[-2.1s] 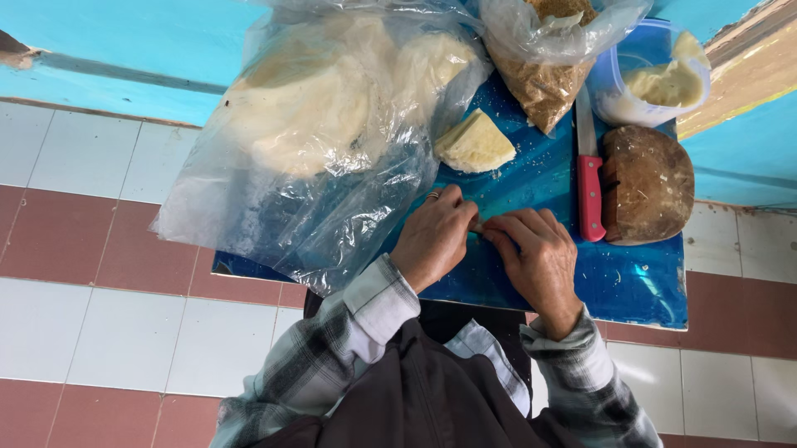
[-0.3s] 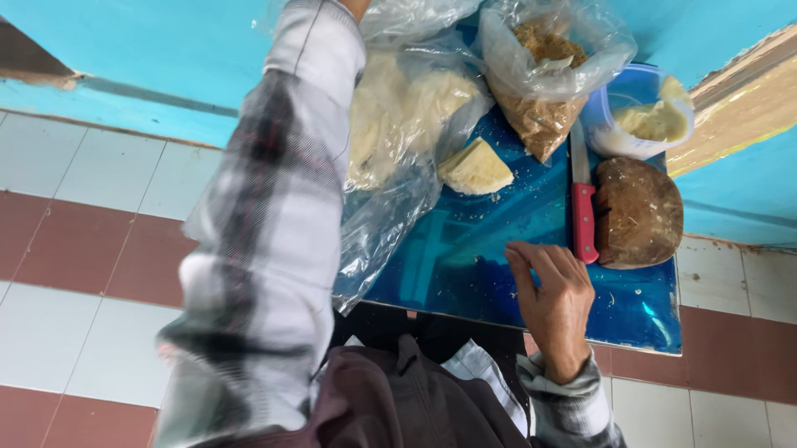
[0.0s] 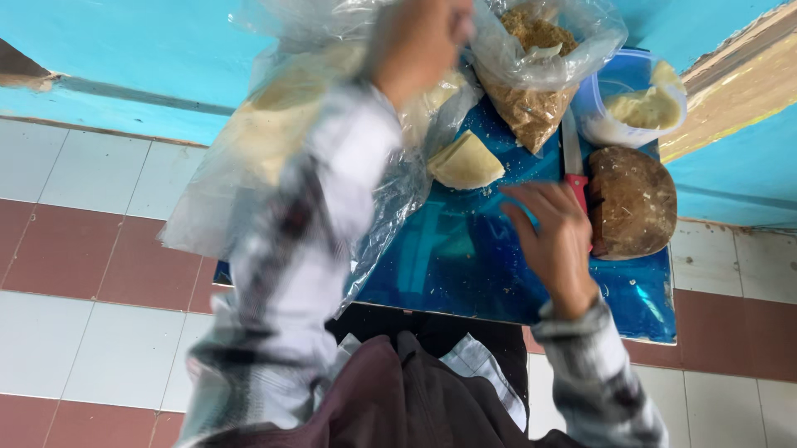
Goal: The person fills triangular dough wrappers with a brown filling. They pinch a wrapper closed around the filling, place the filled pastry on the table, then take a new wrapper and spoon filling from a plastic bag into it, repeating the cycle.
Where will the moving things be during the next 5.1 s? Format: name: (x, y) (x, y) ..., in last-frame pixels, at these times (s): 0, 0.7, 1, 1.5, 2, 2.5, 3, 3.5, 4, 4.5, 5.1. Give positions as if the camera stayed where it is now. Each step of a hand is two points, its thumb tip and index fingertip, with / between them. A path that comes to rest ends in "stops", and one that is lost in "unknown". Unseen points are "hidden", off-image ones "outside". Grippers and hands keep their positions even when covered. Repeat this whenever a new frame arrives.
triangular dough wrapper: hidden (465, 163) (474, 159) (526, 125) (499, 230) (506, 231) (509, 235) (509, 236) (501, 235) (508, 238) (507, 242)
left hand: (465, 19)/(461, 17) (440, 198)/(456, 180) (441, 195)/(458, 168) (437, 192)/(459, 167) (448, 234)/(463, 219) (463, 250)/(489, 233) (477, 262)/(489, 248) (479, 264)/(488, 249) (474, 263)/(483, 248) (476, 268)/(485, 254) (473, 274)/(487, 254)
right hand: (503, 207)/(506, 189) (479, 163)/(480, 154) (491, 151)/(493, 147) (552, 120)/(548, 121) (512, 256)/(505, 219) (523, 258)/(521, 239) (618, 120)/(633, 116) (561, 234)/(545, 208) (501, 269)/(518, 221) (513, 263)/(527, 222) (550, 59)/(558, 53)

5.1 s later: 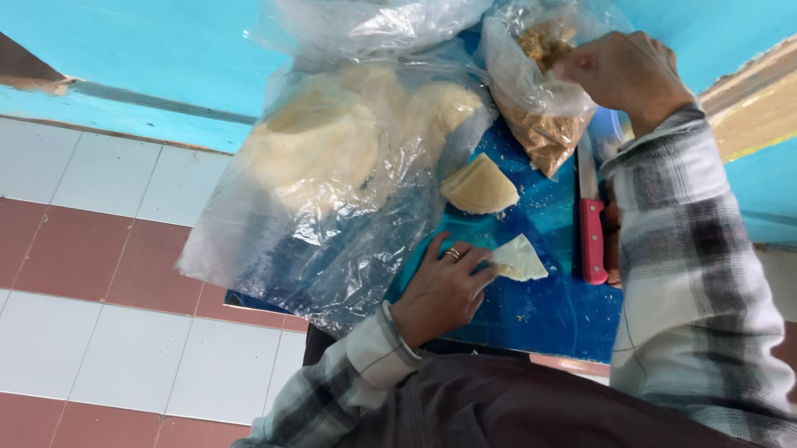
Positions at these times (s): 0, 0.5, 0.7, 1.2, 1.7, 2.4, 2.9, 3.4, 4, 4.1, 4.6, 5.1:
small cream plastic spoon: (555, 72) (561, 68) (563, 67) (584, 51) (613, 61) (520, 252) (530, 258) (542, 254) (577, 60) (569, 64) stops
left hand: (482, 292)/(496, 272) (489, 293)/(499, 274) (484, 295)/(496, 275) (480, 293)/(494, 275) (473, 268)/(481, 255) (479, 249)/(477, 248) (481, 252)/(478, 249) (481, 255)/(478, 248) (484, 258)/(480, 249) (482, 259)/(477, 251) (483, 254)/(477, 252) (492, 256)/(487, 250)
right hand: (565, 74)/(573, 69) (616, 40)/(620, 33) (593, 63)/(588, 60) (619, 43)/(609, 45) (644, 67)/(634, 61) (558, 258)/(549, 246) (570, 268)/(558, 253) (578, 262)/(569, 251) (600, 37)/(615, 30) (616, 59)/(630, 42) (525, 263)/(540, 263) (532, 268)/(548, 263)

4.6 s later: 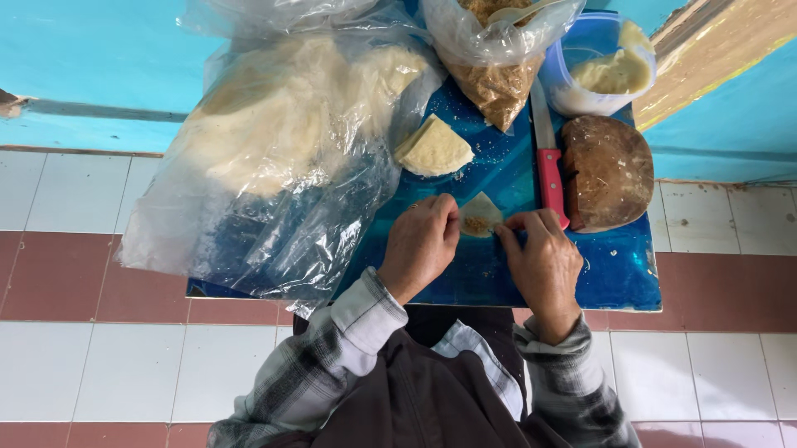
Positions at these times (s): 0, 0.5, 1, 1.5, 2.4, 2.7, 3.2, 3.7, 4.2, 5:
triangular dough wrapper: (479, 218) (483, 219) (485, 218) (482, 217) (483, 212) (480, 214) (484, 210) (487, 211) (489, 207) (488, 194)
left hand: (456, 222)/(450, 220) (465, 223)/(459, 216) (472, 225)/(468, 219) (465, 234)/(481, 212) (471, 224)/(475, 217) (472, 219)/(474, 218) (476, 206)/(480, 205) (478, 206)/(478, 207) (477, 209)/(477, 208) (474, 202)/(479, 191)
right hand: (499, 226)/(514, 224) (506, 230)/(522, 223) (503, 228)/(511, 219) (484, 245)/(491, 219) (484, 232)/(488, 217) (484, 220)/(491, 211) (486, 218)/(489, 211) (493, 214)/(495, 207) (493, 204)/(499, 196) (497, 199)/(495, 188)

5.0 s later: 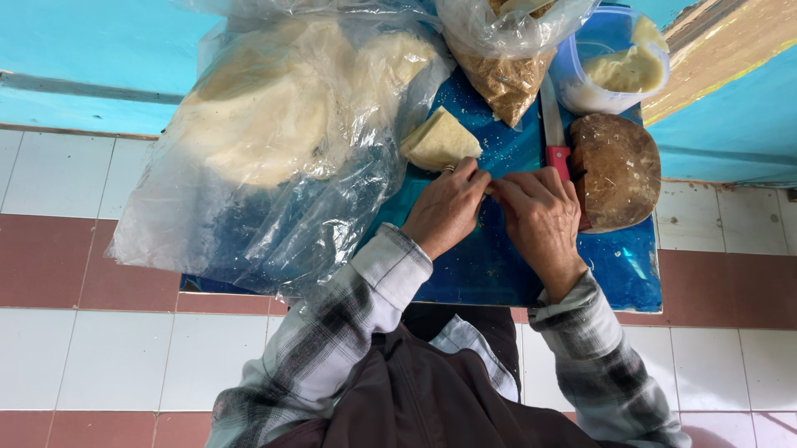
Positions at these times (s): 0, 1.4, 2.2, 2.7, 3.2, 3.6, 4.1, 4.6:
triangular dough wrapper: hidden hidden hidden hidden hidden (452, 134) (468, 126) (520, 138)
right hand: (499, 195)/(497, 183) (523, 221)/(522, 202) (448, 151)/(454, 132) (450, 149)/(457, 134) (449, 145)/(455, 132) (451, 140)/(456, 132) (501, 98)/(495, 98) (552, 129)/(548, 127)

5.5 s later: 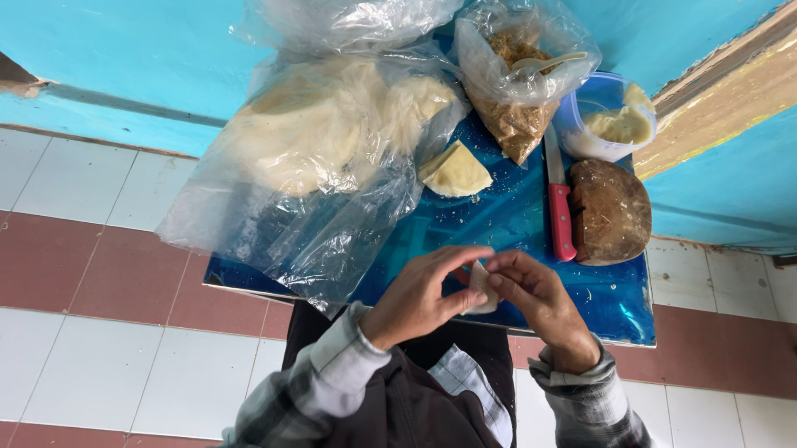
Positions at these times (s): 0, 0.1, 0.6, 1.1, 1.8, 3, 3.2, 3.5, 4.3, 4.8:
triangular dough wrapper: (481, 287) (480, 293) (447, 263) (451, 276) (455, 274) (457, 278) (456, 278) (457, 278) (455, 272) (448, 270)
left hand: (481, 297)/(485, 256) (482, 288)/(492, 259) (432, 273)/(434, 270) (427, 295)/(431, 289) (424, 291)/(430, 285) (426, 293)/(431, 289) (426, 293)/(431, 288) (427, 292)/(432, 289) (426, 284)/(432, 280) (423, 282)/(429, 278)
right hand: (498, 280)/(490, 269) (499, 281)/(492, 265) (476, 286)/(465, 269) (526, 263)/(491, 235) (486, 312)/(451, 283) (522, 279)/(495, 258) (587, 184)/(579, 169) (637, 134)/(629, 127) (623, 153)/(613, 139) (465, 278)/(449, 247)

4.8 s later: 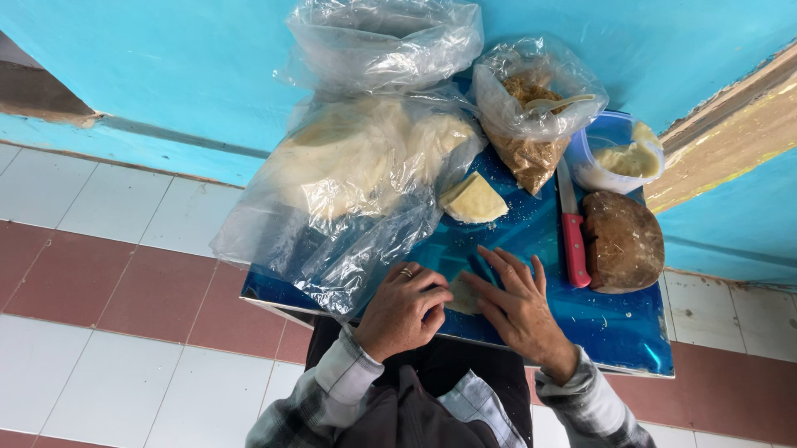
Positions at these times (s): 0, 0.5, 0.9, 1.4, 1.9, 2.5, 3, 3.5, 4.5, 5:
small cream plastic spoon: (549, 105) (549, 105) (549, 105) (549, 110) (544, 108) (569, 99) (493, 293) (484, 298) (546, 96) (528, 104)
right hand: (481, 303)/(465, 273) (469, 333)/(470, 281) (471, 320)/(474, 275) (576, 100)/(583, 98) (575, 98)/(566, 96) (614, 110)/(605, 111) (536, 295)/(534, 288) (534, 326)/(519, 301) (572, 110)/(567, 81) (491, 321)/(501, 310)

